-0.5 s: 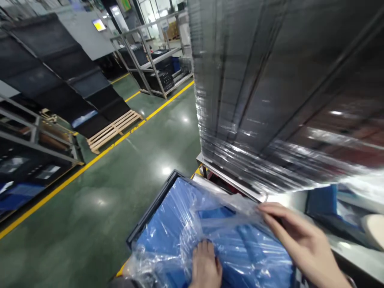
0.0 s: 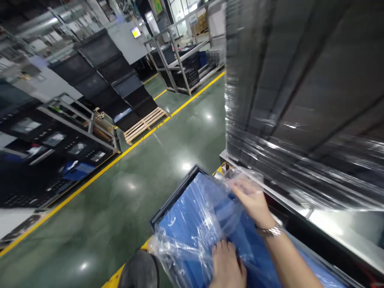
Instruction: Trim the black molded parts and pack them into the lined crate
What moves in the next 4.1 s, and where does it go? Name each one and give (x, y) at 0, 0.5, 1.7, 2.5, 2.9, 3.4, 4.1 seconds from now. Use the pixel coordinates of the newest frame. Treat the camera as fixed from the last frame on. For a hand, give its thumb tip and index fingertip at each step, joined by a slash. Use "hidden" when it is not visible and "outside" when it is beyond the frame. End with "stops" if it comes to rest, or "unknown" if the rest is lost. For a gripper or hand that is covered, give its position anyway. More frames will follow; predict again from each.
clear plastic liner bag: (210, 232) (217, 241) (204, 243) (201, 246) (206, 243) (208, 238) (211, 247)
left hand: (238, 261)/(230, 244) (248, 283)/(248, 259) (224, 268)/(230, 268) (194, 259)/(199, 272) (193, 248)/(200, 227) (213, 260)/(201, 258) (207, 245)/(199, 257)
right hand: (227, 182)/(225, 183) (213, 262)/(201, 254) (211, 258)/(213, 270) (210, 256)/(191, 239) (217, 235)/(214, 236) (220, 247)/(202, 246) (210, 257)/(218, 264)

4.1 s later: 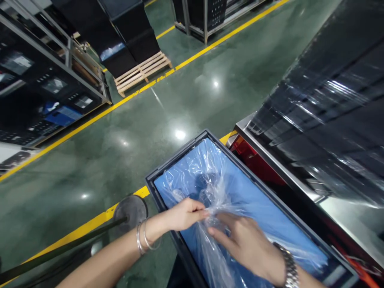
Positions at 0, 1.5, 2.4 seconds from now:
left hand: (210, 214)/(198, 222) (202, 211)/(205, 214) (202, 205)/(203, 209)
right hand: (211, 224)/(216, 229) (205, 207)/(209, 219) (214, 210)/(210, 210)

